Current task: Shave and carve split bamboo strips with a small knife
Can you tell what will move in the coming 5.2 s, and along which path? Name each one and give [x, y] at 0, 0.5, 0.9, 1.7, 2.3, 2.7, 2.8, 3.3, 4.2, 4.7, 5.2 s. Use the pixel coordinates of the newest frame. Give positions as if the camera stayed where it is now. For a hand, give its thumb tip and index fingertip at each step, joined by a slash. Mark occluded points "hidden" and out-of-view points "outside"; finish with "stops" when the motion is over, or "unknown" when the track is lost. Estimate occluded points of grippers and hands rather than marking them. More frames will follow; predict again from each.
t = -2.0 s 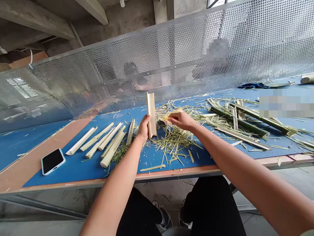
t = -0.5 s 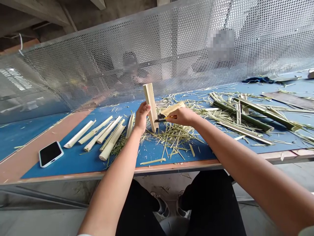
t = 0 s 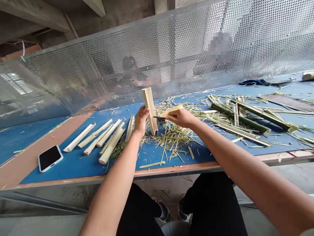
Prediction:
yellow utility knife: [168, 117] [169, 118] [169, 116] [168, 119] [167, 124] [168, 121] [169, 124] [167, 121] [168, 116] [168, 117] [168, 119]
right hand: [165, 117]/[172, 122] [166, 118]/[176, 122] [166, 117]/[176, 120] [165, 121]/[176, 123] [165, 122]/[175, 125] [165, 123]/[174, 126] [165, 124]/[174, 126] [164, 121]/[173, 125] [165, 116]/[173, 121] [164, 117]/[174, 121] [164, 120]/[173, 123]

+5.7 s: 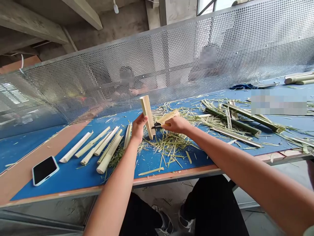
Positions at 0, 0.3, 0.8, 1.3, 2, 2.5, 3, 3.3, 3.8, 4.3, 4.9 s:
wide half-round bamboo piece: [148, 117] [148, 116] [148, 117] [148, 117] [145, 116] [151, 118] [153, 124] [154, 124] [151, 121] [151, 123] [150, 123]
yellow utility knife: [166, 125] [166, 123] [166, 121] [165, 124] [167, 113] [169, 112] [173, 113] [178, 107] [172, 112] [182, 103] [177, 107]
left hand: [148, 116]/[149, 111] [148, 116]/[149, 112] [148, 115]/[149, 113] [147, 115]/[148, 112] [152, 119]/[147, 118] [157, 124]/[153, 119] [161, 127]/[158, 122] [161, 128]/[159, 123] [156, 126]/[152, 121] [155, 127]/[151, 122] [157, 126]/[156, 122]
right hand: [162, 127]/[171, 130] [162, 123]/[171, 127] [163, 121]/[171, 126] [162, 125]/[170, 129] [165, 113]/[167, 114] [165, 116]/[167, 113] [169, 117]/[170, 112] [173, 111]/[174, 108] [170, 114]/[171, 110] [179, 106]/[181, 104] [173, 107]/[173, 109]

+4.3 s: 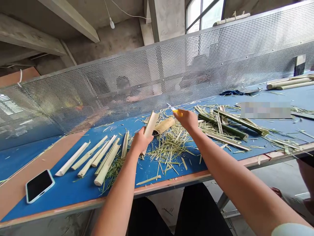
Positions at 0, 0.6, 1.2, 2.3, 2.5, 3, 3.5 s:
wide half-round bamboo piece: [148, 132] [147, 133] [135, 126] [130, 133] [131, 132] [133, 134] [159, 146]
yellow utility knife: [177, 112] [171, 117] [164, 128] [161, 131] [161, 130] [163, 131] [167, 126]
left hand: [152, 136]/[148, 131] [153, 135]/[153, 131] [132, 124]/[138, 121] [121, 125]/[131, 125] [122, 124]/[131, 125] [134, 125]/[130, 120] [166, 152]/[164, 143]
right hand: [173, 115]/[175, 113] [168, 117]/[168, 118] [161, 132]/[169, 135] [159, 130]/[161, 135] [160, 130]/[163, 135] [161, 131]/[164, 136] [164, 124]/[168, 130]

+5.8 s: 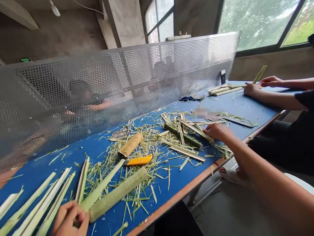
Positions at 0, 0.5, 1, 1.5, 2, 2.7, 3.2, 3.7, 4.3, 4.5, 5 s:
narrow pale bamboo strip: hidden [106, 183] [107, 186] [106, 190] [111, 184] [110, 186] [111, 185] stops
small pen-like carving tool: [206, 130] [199, 134] [187, 139] [74, 191] [66, 198] [59, 206] [67, 198] [67, 198] [62, 203] [60, 206] [61, 208]

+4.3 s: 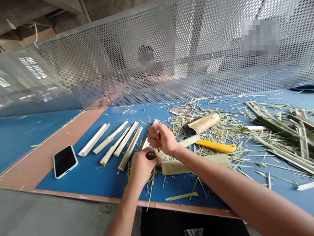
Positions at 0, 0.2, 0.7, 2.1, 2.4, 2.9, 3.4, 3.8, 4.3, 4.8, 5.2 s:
narrow pale bamboo strip: [179, 146] [179, 145] [180, 145] [179, 147] [180, 147] [177, 148] [179, 149] [179, 152] [178, 154] [178, 149] [176, 151]
small pen-like carving tool: [158, 137] [158, 139] [159, 140] [156, 134] [156, 137] [150, 139] [150, 141] [151, 150] [151, 150] [170, 135] [178, 133]
left hand: [161, 157]/[157, 155] [160, 157]/[157, 155] [161, 157]/[157, 154] [162, 157]/[158, 154] [159, 158]/[157, 156] [158, 160]/[156, 158] [159, 164]/[157, 159] [154, 164]/[155, 163] [153, 165]/[155, 165] [158, 164]/[156, 158] [163, 139]/[160, 133]
right hand: [153, 122]/[159, 137] [154, 124]/[159, 139] [155, 126]/[154, 140] [148, 130]/[158, 132] [151, 125]/[160, 137] [143, 129]/[155, 139] [145, 132]/[156, 142] [153, 136]/[153, 150] [147, 138]/[152, 149] [165, 118]/[163, 128] [159, 132]/[160, 131]

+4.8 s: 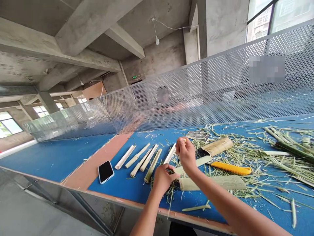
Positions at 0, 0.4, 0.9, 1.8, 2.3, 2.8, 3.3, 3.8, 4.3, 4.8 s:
narrow pale bamboo strip: [193, 165] [191, 165] [191, 165] [193, 162] [181, 142] [190, 161] [182, 159] stops
small pen-like carving tool: [183, 149] [187, 147] [192, 153] [205, 149] [212, 142] [219, 143] [190, 158] [187, 158] stops
left hand: [178, 176]/[176, 172] [178, 151]/[176, 148] [172, 154]/[174, 156] [179, 169]/[177, 163] [163, 158]/[156, 151] [178, 171]/[177, 163] [189, 185]/[186, 178] [188, 184]/[185, 178] stops
right hand: [179, 138]/[178, 145] [175, 145]/[176, 146] [183, 141]/[179, 144] [199, 136]/[197, 146] [210, 132]/[216, 147] [213, 130]/[213, 138] [187, 145]/[187, 156] [187, 149]/[189, 162] [188, 152]/[191, 166] [184, 149]/[190, 162]

